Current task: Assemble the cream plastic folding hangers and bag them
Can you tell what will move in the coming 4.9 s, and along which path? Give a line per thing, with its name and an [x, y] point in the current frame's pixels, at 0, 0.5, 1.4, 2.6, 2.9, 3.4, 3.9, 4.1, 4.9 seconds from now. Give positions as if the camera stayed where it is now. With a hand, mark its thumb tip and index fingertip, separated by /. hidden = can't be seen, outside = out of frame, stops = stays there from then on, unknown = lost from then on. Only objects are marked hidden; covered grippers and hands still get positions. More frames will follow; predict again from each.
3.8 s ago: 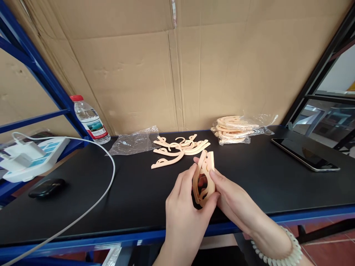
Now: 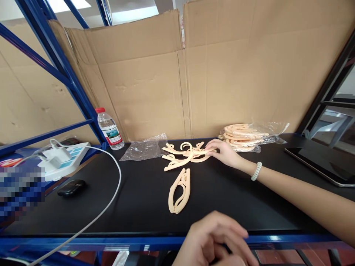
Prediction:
cream plastic folding hanger: [190, 158] [209, 172] [225, 208] [225, 200] [223, 197] [220, 199] [216, 196] [208, 189] [180, 191]
left hand: [243, 248]/[244, 224] [186, 175]/[187, 171] [210, 193]/[208, 188] [212, 192]/[219, 187] [212, 194]/[217, 179] [216, 194]/[218, 183] [207, 192]/[213, 177] [199, 183]/[201, 164] [182, 202]/[175, 181]
right hand: [207, 152]/[205, 152] [238, 175]/[233, 173] [248, 177]/[238, 161] [225, 191]/[229, 209] [223, 186]/[228, 205] [219, 197]/[216, 199] [212, 180]/[218, 191] [199, 170]/[202, 174] [179, 175]/[178, 174]

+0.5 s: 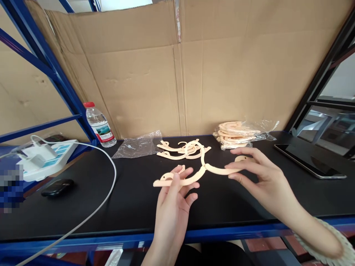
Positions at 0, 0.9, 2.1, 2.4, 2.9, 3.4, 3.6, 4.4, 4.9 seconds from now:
cream plastic folding hanger: [204, 168] [220, 202] [219, 194] [217, 190] [214, 193] [210, 190] [202, 184] [174, 187] [175, 178]
left hand: [181, 171]/[182, 168] [205, 188]/[203, 183] [207, 188]/[214, 182] [207, 189]/[212, 175] [211, 189]/[212, 178] [202, 188]/[208, 173] [194, 179]/[196, 161] [177, 199]/[170, 178] [175, 188]/[172, 176]
right hand: [232, 170]/[227, 168] [241, 172]/[232, 157] [219, 186]/[223, 204] [217, 181]/[222, 200] [214, 192]/[211, 194] [207, 175]/[213, 186] [194, 166]/[197, 170] [174, 172]/[173, 171] [199, 145]/[196, 148]

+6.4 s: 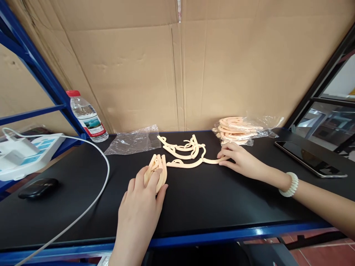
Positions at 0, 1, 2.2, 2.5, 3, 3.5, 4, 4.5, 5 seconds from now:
cream plastic folding hanger: [202, 160] [217, 166] [207, 177] [214, 195] [212, 195] [213, 193] [210, 198] [199, 201] [161, 171]
left hand: [160, 183]/[159, 172] [193, 180]/[189, 169] [171, 178]/[171, 171] [197, 187]/[199, 180] [203, 189]/[204, 179] [205, 190]/[209, 179] [203, 187]/[207, 181] [196, 187]/[202, 192] [160, 188]/[129, 166]
right hand: [220, 161]/[218, 160] [219, 144]/[218, 153] [247, 179]/[233, 178] [233, 183]/[220, 185] [218, 186]/[217, 201] [212, 183]/[209, 194] [210, 184]/[210, 202] [200, 182]/[206, 193] [153, 151]/[162, 154]

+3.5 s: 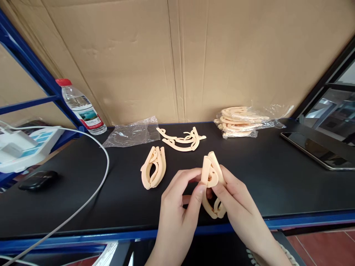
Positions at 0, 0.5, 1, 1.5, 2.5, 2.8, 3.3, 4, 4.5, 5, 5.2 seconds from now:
cream plastic folding hanger: [212, 185] [209, 191] [196, 197] [157, 164] [153, 165] [156, 168] stops
cream plastic folding hanger: [183, 147] [183, 147] [183, 147] [183, 147] [182, 148] [192, 157] [193, 158] [224, 171] [214, 180] [216, 177] [216, 176]
left hand: [204, 184]/[208, 172] [202, 180]/[206, 174] [194, 180]/[200, 186] [156, 181]/[123, 159] [160, 180]/[151, 160] [205, 214]/[201, 182] [219, 188]/[206, 162] [203, 180]/[188, 157] [208, 186]/[209, 172] [209, 182]/[211, 176] [209, 184]/[213, 172]
right hand: [211, 176]/[208, 188] [209, 178]/[209, 196] [197, 176]/[204, 187] [149, 143]/[159, 146] [195, 151]/[190, 150] [206, 159]/[204, 160] [205, 149]/[212, 152] [242, 168]/[238, 165] [224, 187]/[223, 197] [230, 180]/[222, 189] [227, 177]/[220, 185]

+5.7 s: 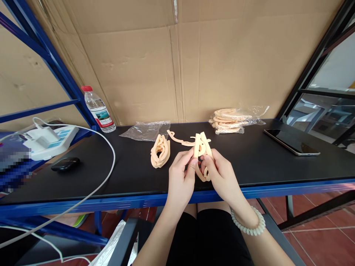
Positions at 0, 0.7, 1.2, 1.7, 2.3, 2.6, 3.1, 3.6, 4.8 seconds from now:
cream plastic folding hanger: [160, 153] [160, 153] hidden hidden [158, 148] [156, 149] [152, 150] stops
cream plastic folding hanger: [203, 156] [185, 160] [155, 146] [157, 148] [172, 154] [170, 156] [171, 154] [174, 152] [174, 152]
cream plastic folding hanger: [187, 143] [187, 143] [187, 143] [187, 143] [187, 143] [187, 143] [189, 144] [202, 149] [202, 162]
left hand: [198, 158]/[201, 146] [187, 157]/[190, 153] [152, 153]/[142, 141] [161, 161]/[159, 149] [167, 166]/[165, 154] [170, 168]/[166, 155] [171, 168]/[176, 158] [192, 177]/[197, 172] [203, 163]/[200, 157]
right hand: [206, 153]/[203, 162] [189, 141]/[190, 149] [155, 129]/[159, 133] [166, 128]/[166, 130] [191, 150]/[186, 146] [182, 163]/[175, 155] [195, 148]/[188, 146] [221, 153]/[217, 151] [217, 161]/[218, 146]

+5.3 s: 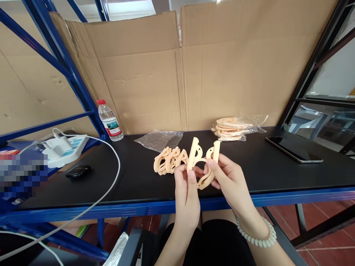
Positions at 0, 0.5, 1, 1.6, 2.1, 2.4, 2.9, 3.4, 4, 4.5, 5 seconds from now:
cream plastic folding hanger: [204, 163] [204, 164] [197, 162] [199, 153] [196, 142] [192, 135] [196, 139] [200, 123] [203, 133] [197, 133] [193, 137]
clear plastic bag: [160, 140] [160, 140] [160, 140] [160, 140] [160, 140] [160, 140] [158, 137] [178, 125] [188, 134] [192, 135] [192, 137]
left hand: [191, 169]/[195, 171] [198, 169]/[198, 173] [195, 165]/[193, 171] [200, 152]/[201, 151] [197, 144]/[198, 146] [190, 132]/[190, 130] [170, 140]/[168, 136] [180, 129]/[181, 129] [190, 143]/[199, 139] [201, 138]/[200, 132] [174, 139]/[175, 134]
right hand: [208, 159]/[207, 168] [208, 158]/[206, 168] [206, 146]/[201, 149] [199, 137]/[202, 145] [196, 134]/[199, 139] [190, 127]/[195, 131] [199, 134]/[204, 134] [208, 118]/[208, 120] [207, 136]/[206, 133] [201, 135]/[197, 133] [203, 139]/[201, 137]

